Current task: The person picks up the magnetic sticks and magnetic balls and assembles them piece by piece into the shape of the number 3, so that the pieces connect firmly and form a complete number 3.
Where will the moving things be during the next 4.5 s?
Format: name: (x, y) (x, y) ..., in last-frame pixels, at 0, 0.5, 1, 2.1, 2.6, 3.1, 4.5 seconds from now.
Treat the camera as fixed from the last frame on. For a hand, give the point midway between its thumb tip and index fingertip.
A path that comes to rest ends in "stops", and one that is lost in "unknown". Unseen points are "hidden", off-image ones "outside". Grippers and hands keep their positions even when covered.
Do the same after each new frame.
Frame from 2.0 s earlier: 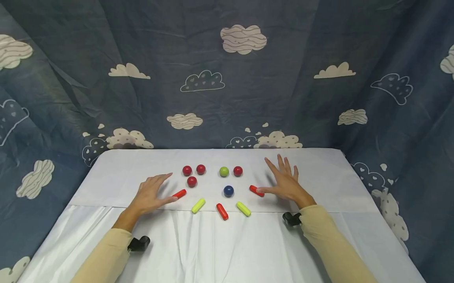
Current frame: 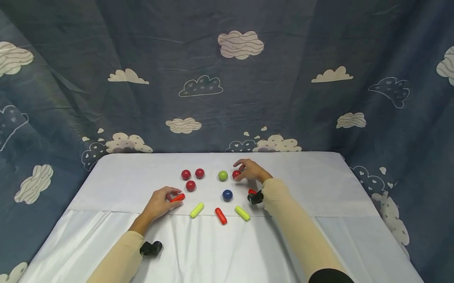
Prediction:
red magnetic stick: (178, 198) (178, 198) (178, 199) (179, 201) (190, 209) (205, 225) (218, 246)
left hand: (189, 197) (188, 198) (187, 198) (189, 201) (202, 210) (216, 226) (228, 248)

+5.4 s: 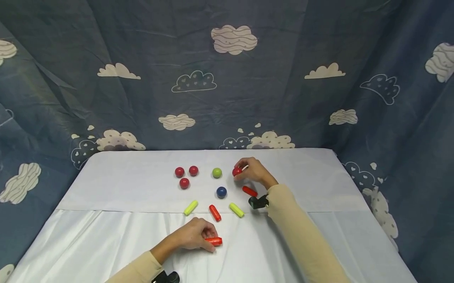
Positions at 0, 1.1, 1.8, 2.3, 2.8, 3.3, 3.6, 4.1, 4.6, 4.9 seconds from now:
red magnetic ball: (237, 172) (239, 201) (233, 223) (232, 232) (229, 235) stops
left hand: (223, 243) (222, 243) (222, 243) (223, 243) (223, 242) (223, 241) (223, 241) (223, 242) (205, 217) (189, 191)
right hand: (241, 172) (244, 202) (239, 224) (238, 233) (235, 236) stops

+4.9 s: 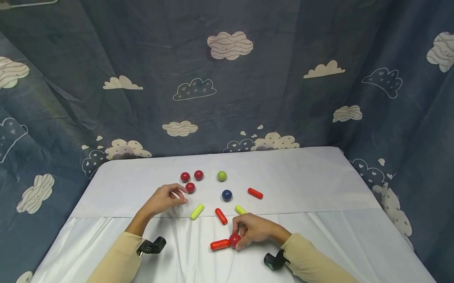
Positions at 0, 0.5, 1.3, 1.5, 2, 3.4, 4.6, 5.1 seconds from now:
red magnetic ball: (190, 188) (190, 188) (190, 189) (189, 189) (185, 192) (185, 213) (201, 243) (205, 244)
left hand: (195, 196) (193, 183) (199, 188) (198, 188) (195, 189) (196, 213) (212, 244) (215, 245)

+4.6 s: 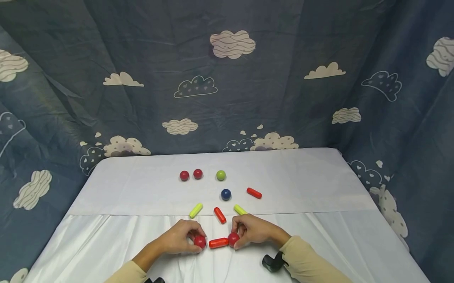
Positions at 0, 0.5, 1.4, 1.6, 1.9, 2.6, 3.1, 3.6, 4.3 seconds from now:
left hand: (211, 242) (213, 244) (223, 240) stops
right hand: (241, 238) (241, 238) (241, 238) (240, 238) (240, 238) (245, 217) (241, 209) (242, 208) (237, 211)

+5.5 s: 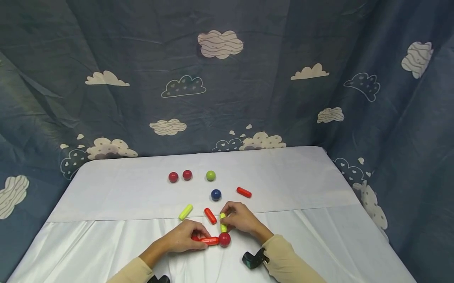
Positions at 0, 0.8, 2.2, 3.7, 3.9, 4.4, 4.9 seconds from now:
blue magnetic ball: (216, 195) (216, 195) (216, 195) (219, 196) (220, 196) (222, 199) (222, 204)
right hand: (227, 217) (229, 213) (223, 191) (223, 195) (224, 196) (225, 198) (225, 203)

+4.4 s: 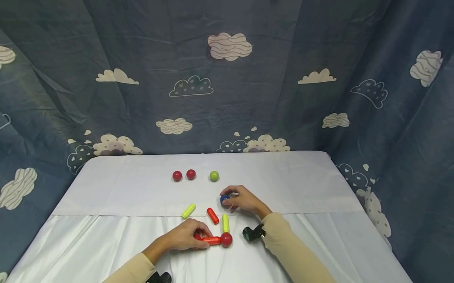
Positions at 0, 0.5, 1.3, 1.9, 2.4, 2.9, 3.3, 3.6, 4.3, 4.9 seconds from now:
blue magnetic ball: (225, 200) (225, 205) stops
right hand: (228, 199) (228, 204) (228, 207) (228, 207) (239, 195) (248, 189) (248, 190) (247, 191) (247, 192) (242, 188)

